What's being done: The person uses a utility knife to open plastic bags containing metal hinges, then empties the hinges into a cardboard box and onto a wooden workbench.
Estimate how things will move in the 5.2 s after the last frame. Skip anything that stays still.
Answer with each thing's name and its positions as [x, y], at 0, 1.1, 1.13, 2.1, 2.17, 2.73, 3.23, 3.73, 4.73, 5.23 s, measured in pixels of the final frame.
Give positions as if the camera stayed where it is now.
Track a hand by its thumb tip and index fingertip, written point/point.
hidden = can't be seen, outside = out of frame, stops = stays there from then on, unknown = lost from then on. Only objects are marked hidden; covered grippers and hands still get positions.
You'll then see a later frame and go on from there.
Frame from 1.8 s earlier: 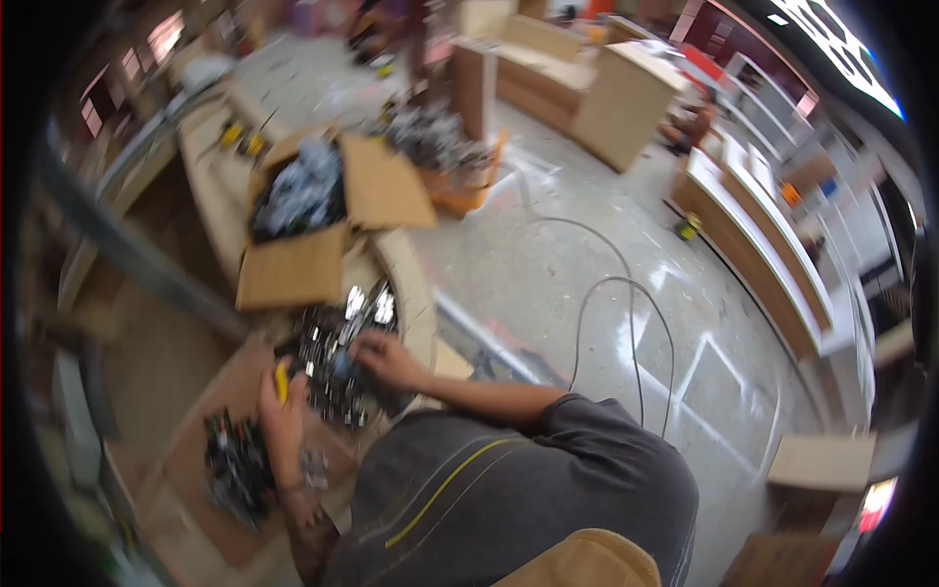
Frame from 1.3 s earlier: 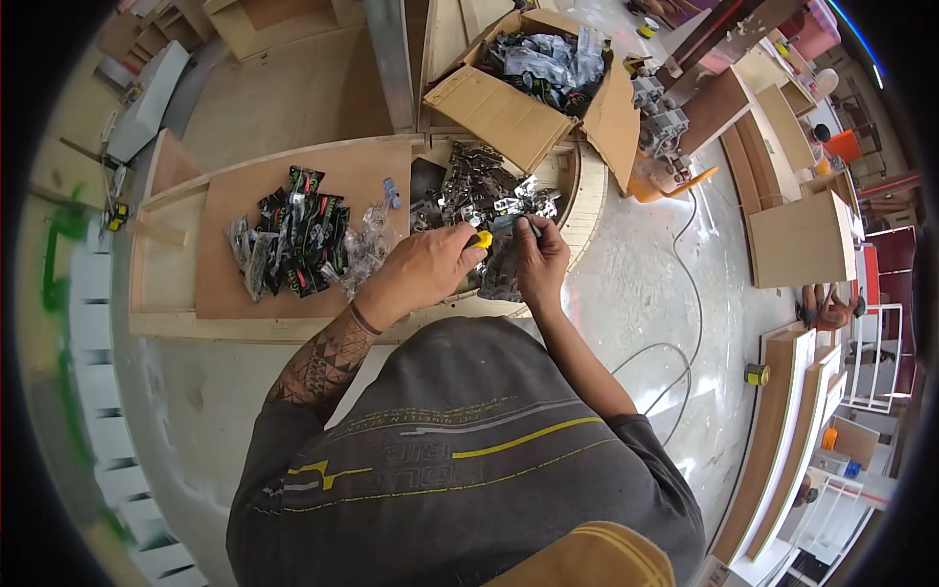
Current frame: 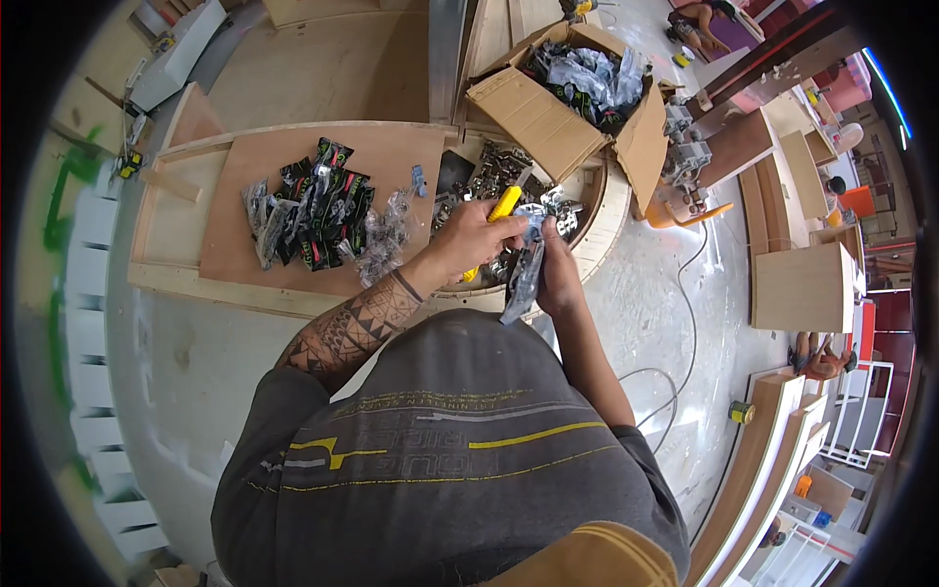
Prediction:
yellow utility knife: [502, 208] [428, 194] [421, 189] [499, 256] [506, 264] [496, 259] [463, 242] [523, 188] [288, 258] [232, 248]
clear bluish plastic hinge bag: [524, 267] [508, 268] [505, 268] [524, 270] [520, 268] [510, 269] [495, 255] [534, 265] [617, 95] hidden
left hand: [525, 224]/[519, 226] [460, 213]/[453, 220] [451, 203]/[445, 211] [511, 268]/[508, 252] [512, 276]/[510, 260] [503, 276]/[499, 271] [477, 257]/[478, 254] [519, 194]/[522, 182] [302, 254]/[299, 252] [253, 233]/[243, 236]
right hand: [550, 221]/[523, 227] [526, 236]/[503, 261] [527, 239]/[505, 264] [557, 244]/[521, 245] [554, 243]/[524, 243] [530, 290]/[518, 287] [520, 271]/[518, 274] [554, 284]/[548, 286] [606, 117]/[608, 117] [620, 127]/[630, 134]

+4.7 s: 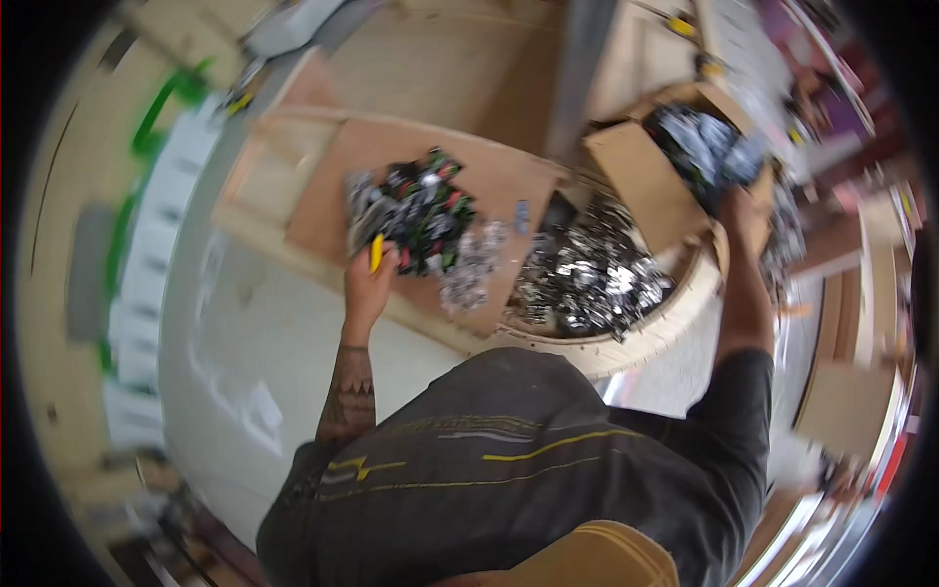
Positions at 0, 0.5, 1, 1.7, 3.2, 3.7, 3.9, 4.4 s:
yellow utility knife: [376, 254] [324, 224] [343, 155] [543, 230] [514, 239] [591, 280] [591, 278] [598, 269]
clear bluish plastic hinge bag: [361, 223] hidden hidden [573, 284] [607, 323] [612, 323] [613, 328] [610, 338]
left hand: [390, 254]/[388, 250] [348, 216]/[337, 216] [360, 157]/[355, 159] [571, 249]/[568, 248] [525, 249]/[515, 241] [589, 293]/[564, 279] [582, 285]/[562, 272] [609, 292]/[604, 278]
right hand: [717, 187]/[719, 186] [728, 203]/[736, 212] [677, 242]/[674, 252] [583, 277]/[575, 258] [628, 290]/[630, 290] [636, 284]/[636, 283] [633, 293]/[634, 291] [632, 291]/[634, 285]

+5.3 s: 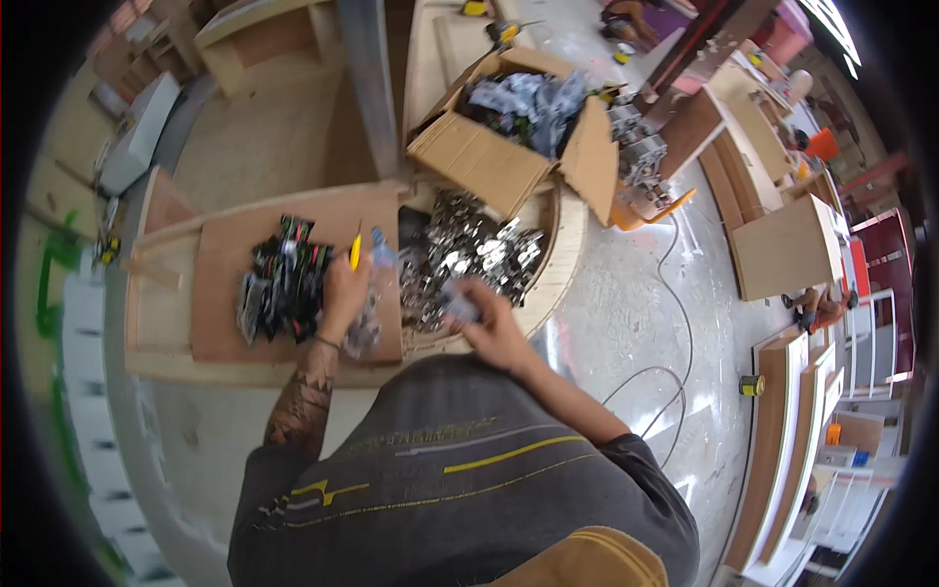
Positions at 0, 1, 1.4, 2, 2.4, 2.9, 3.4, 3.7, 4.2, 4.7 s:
yellow utility knife: [355, 252] [414, 299] [369, 286] [333, 291] [353, 298] [310, 290] [303, 275] [333, 271] [305, 207] [379, 224]
clear bluish plastic hinge bag: [461, 305] [440, 308] [407, 305] [372, 305] [384, 321] [383, 316] [383, 294] [404, 287] [477, 247] [580, 110]
silver metal hinge: hidden hidden hidden [372, 305] [377, 316] [343, 304] [324, 260] [347, 259] [340, 213] [430, 238]
left hand: [371, 255]/[367, 260] [430, 319]/[422, 314] [392, 300]/[384, 306] [345, 302]/[342, 307] [362, 313]/[354, 312] [324, 293]/[324, 304] [319, 272]/[309, 270] [329, 276]/[324, 264] [325, 208]/[324, 214] [399, 227]/[400, 233]
right hand: [446, 317]/[453, 287] [446, 304]/[442, 286] [415, 296]/[417, 284] [390, 287]/[407, 304] [378, 284]/[380, 294] [398, 297]/[412, 301] [397, 306]/[405, 292] [417, 301]/[424, 284] [485, 262]/[493, 262] [574, 125]/[591, 119]

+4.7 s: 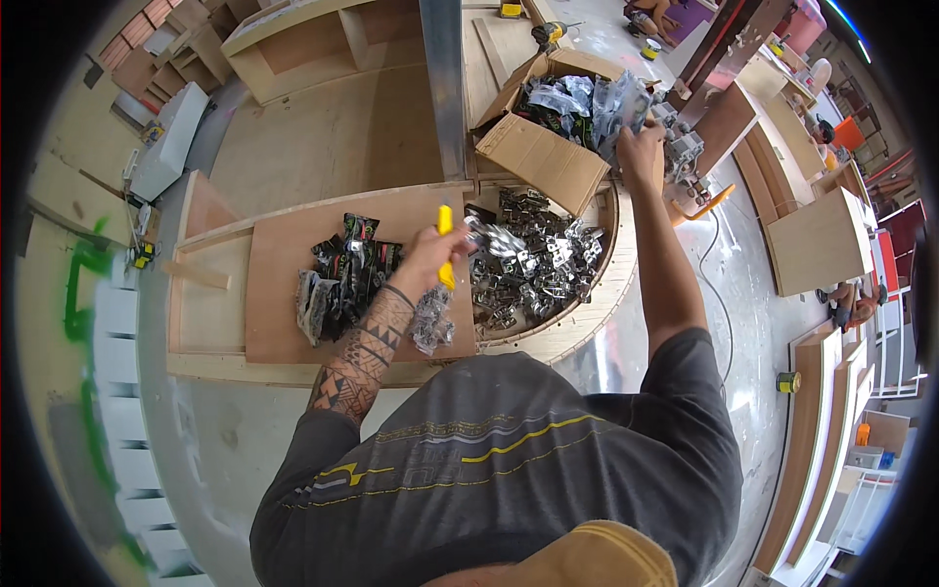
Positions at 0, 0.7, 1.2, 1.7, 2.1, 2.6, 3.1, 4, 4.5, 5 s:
yellow utility knife: [445, 226] [396, 267] [361, 256] [395, 260] [332, 290] [300, 333] [405, 263] [565, 265] [580, 270] [520, 216]
black and green hinge bag: hidden hidden hidden hidden hidden hidden [449, 253] [587, 282] [589, 284] [635, 286]
small clear screw packet: hidden [422, 271] [397, 256] [438, 270] hidden hidden hidden hidden hidden hidden
left hand: [465, 228]/[466, 235] [396, 284]/[393, 286] [386, 256]/[380, 255] [427, 262]/[420, 264] [346, 287]/[334, 289] [308, 327]/[298, 323] [423, 267]/[416, 262] [569, 280]/[562, 264] [580, 282]/[560, 272] [526, 232]/[513, 225]
right hand: [627, 128]/[641, 122] [583, 142]/[585, 139] [571, 126]/[575, 115] [465, 262]/[461, 254] [508, 116]/[508, 112] [556, 119]/[560, 108] [470, 227]/[460, 222] [612, 249]/[605, 254] [613, 257]/[608, 263] [650, 259]/[655, 263]

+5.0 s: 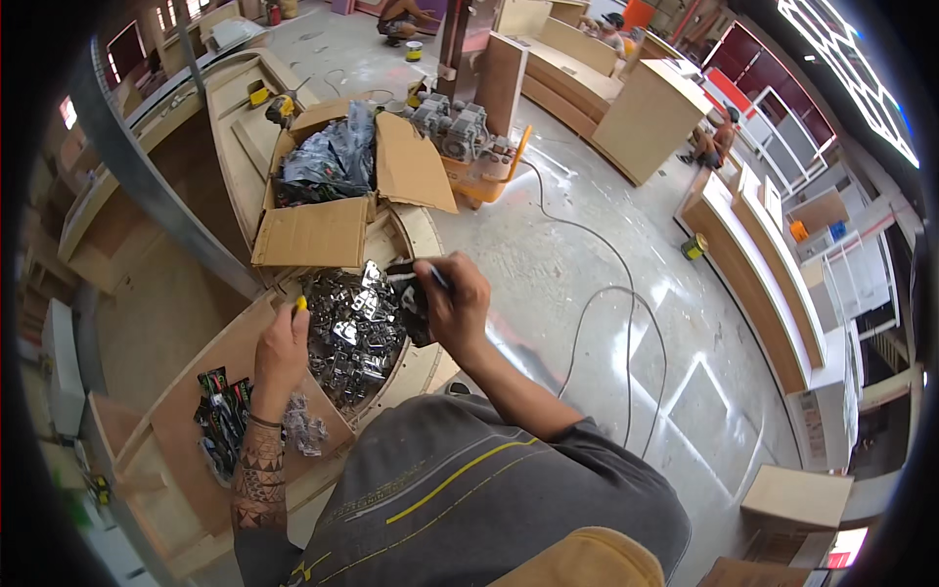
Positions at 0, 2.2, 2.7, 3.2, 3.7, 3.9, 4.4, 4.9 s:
yellow utility knife: [301, 304] [242, 413] [255, 363] [317, 326] [342, 367] [271, 376] [262, 436] [232, 482]
black and green hinge bag: [414, 304] [341, 377] [357, 361] [391, 339] [359, 368] [357, 321] [305, 183] hidden
silver metal hinge: hidden [259, 384] [276, 341] [337, 316] hidden hidden hidden hidden
left hand: [311, 315]/[303, 314] [250, 398]/[252, 401] [270, 352]/[270, 354] [332, 329]/[326, 324] [347, 371]/[338, 362] [284, 369]/[280, 373] [268, 427]/[263, 428] [234, 470]/[226, 479]
right hand: [411, 271]/[420, 270] [335, 353]/[332, 360] [365, 363]/[346, 354] [399, 349]/[381, 323] [369, 367]/[351, 353] [368, 318]/[355, 294] [321, 178]/[315, 174] [312, 193]/[313, 194]

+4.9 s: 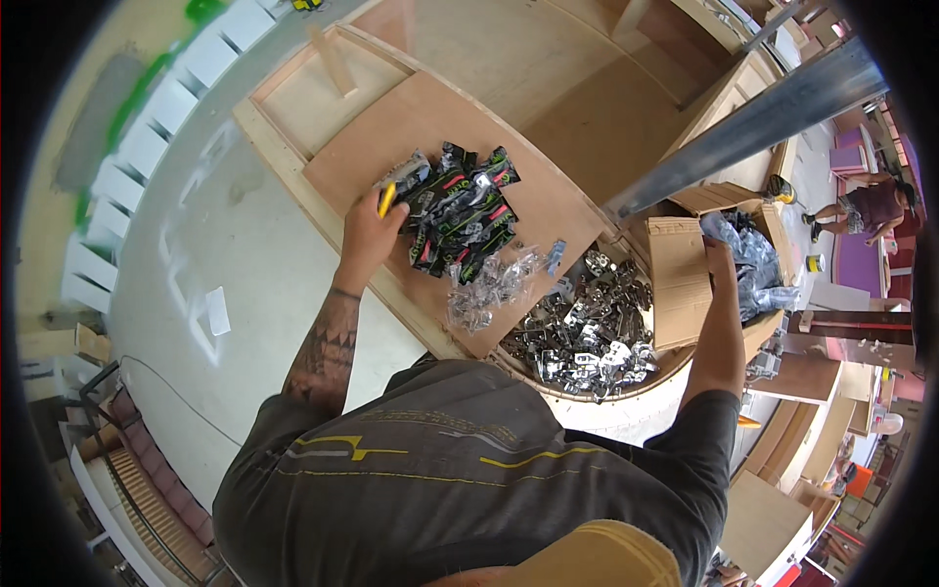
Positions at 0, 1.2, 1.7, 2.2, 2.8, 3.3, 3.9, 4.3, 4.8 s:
yellow utility knife: [386, 201] [567, 298] [559, 301] [557, 311] [560, 337] [570, 265] [576, 353] [559, 327] [533, 301]
clear bluish plastic hinge bag: [406, 176] [561, 356] [552, 353] [553, 358] [565, 363] [631, 392] [563, 384] [560, 361] [568, 357]
left hand: [401, 204]/[386, 190] [576, 328]/[572, 313] [569, 322]/[564, 315] [563, 332]/[561, 317] [556, 348]/[540, 329] [564, 283]/[553, 271] [581, 366]/[570, 353] [569, 350]/[562, 347] [548, 323]/[551, 308]
right hand: [702, 240]/[700, 237] [596, 341]/[594, 331] [572, 345]/[578, 341] [574, 345]/[578, 342] [590, 352]/[593, 349] [649, 386]/[653, 383] [598, 351]/[594, 350] [595, 342]/[586, 338] [588, 337]/[588, 328]

